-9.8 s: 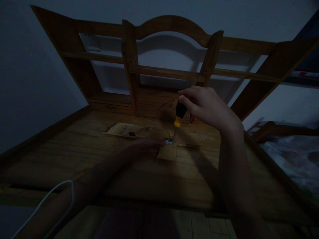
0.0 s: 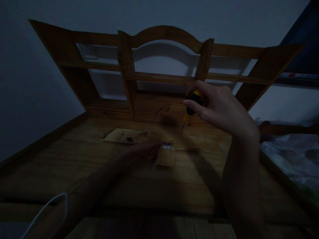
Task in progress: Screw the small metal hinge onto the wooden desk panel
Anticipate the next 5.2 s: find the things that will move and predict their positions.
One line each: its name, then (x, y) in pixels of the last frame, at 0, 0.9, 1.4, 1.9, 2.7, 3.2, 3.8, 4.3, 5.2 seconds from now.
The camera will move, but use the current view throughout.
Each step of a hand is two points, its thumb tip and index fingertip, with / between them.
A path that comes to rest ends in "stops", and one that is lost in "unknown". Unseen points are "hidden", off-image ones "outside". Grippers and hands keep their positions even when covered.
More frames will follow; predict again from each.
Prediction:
yellow and black screwdriver: (189, 113) (240, 160) (248, 176) (254, 187) (256, 189) stops
small wooden block with metal hinge: (165, 157) (165, 157) (165, 157) (165, 157) (165, 156) (165, 137) (168, 137) (168, 137) (166, 142)
left hand: (165, 140)/(161, 154) (155, 127)/(153, 129) (162, 138)/(161, 135) unknown
right hand: (187, 102)/(186, 97) (259, 160)/(259, 152) unknown

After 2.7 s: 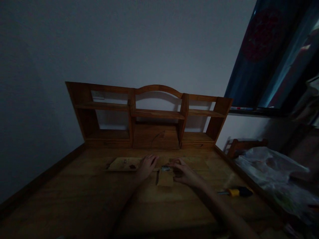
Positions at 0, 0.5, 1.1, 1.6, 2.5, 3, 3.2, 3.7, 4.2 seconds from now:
small wooden block with metal hinge: (165, 178) (164, 160) (165, 160) (165, 160) (165, 164) (166, 177) (165, 179) (165, 179) (165, 165)
left hand: (157, 157)/(158, 160) (157, 158)/(158, 160) (157, 159)/(159, 161) (159, 160)/(160, 163) (161, 160)/(164, 160) (157, 157)/(162, 156) (157, 156)/(161, 160) (160, 160)/(163, 164) (157, 157)/(162, 159)
right hand: (176, 180)/(167, 166) (169, 161)/(173, 165) (170, 159)/(170, 153) (169, 159)/(170, 156) (172, 167)/(170, 160) (174, 178)/(168, 157) (173, 178)/(167, 161) (172, 177)/(166, 163) (171, 168)/(170, 165)

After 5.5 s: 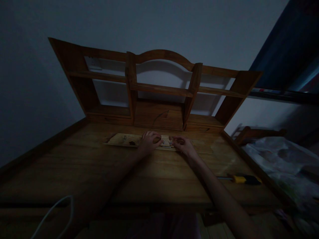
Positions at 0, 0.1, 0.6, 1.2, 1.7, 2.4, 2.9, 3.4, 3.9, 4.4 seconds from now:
small wooden block with metal hinge: (166, 141) (166, 141) (167, 142) (167, 142) (167, 140) (168, 149) (166, 157) (165, 158) (177, 158) (205, 157)
long wooden plank: (158, 143) (158, 143) (158, 143) (158, 143) (158, 143) (158, 143) (158, 143) (156, 144) (167, 139) (197, 139)
left hand: (162, 141)/(161, 139) (162, 141)/(161, 137) (163, 141)/(166, 140) (163, 141)/(165, 139) (163, 141)/(163, 133) (159, 135)/(162, 132) (161, 138)/(162, 133) (157, 152)/(158, 137) (169, 145)/(171, 131) (197, 146)/(199, 131)
right hand: (171, 143)/(173, 139) (171, 142)/(173, 139) (171, 142)/(171, 139) (171, 143)/(171, 139) (172, 145)/(176, 135) (174, 154)/(171, 141) (175, 157)/(169, 140) unknown

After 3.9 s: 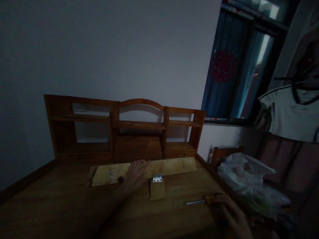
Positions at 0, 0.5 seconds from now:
small wooden block with metal hinge: (158, 190) (184, 183)
long wooden plank: (147, 171) (174, 166)
left hand: (149, 177)/(151, 161) (176, 173)/(176, 158)
right hand: (221, 205)/(215, 203) (220, 210)/(214, 211)

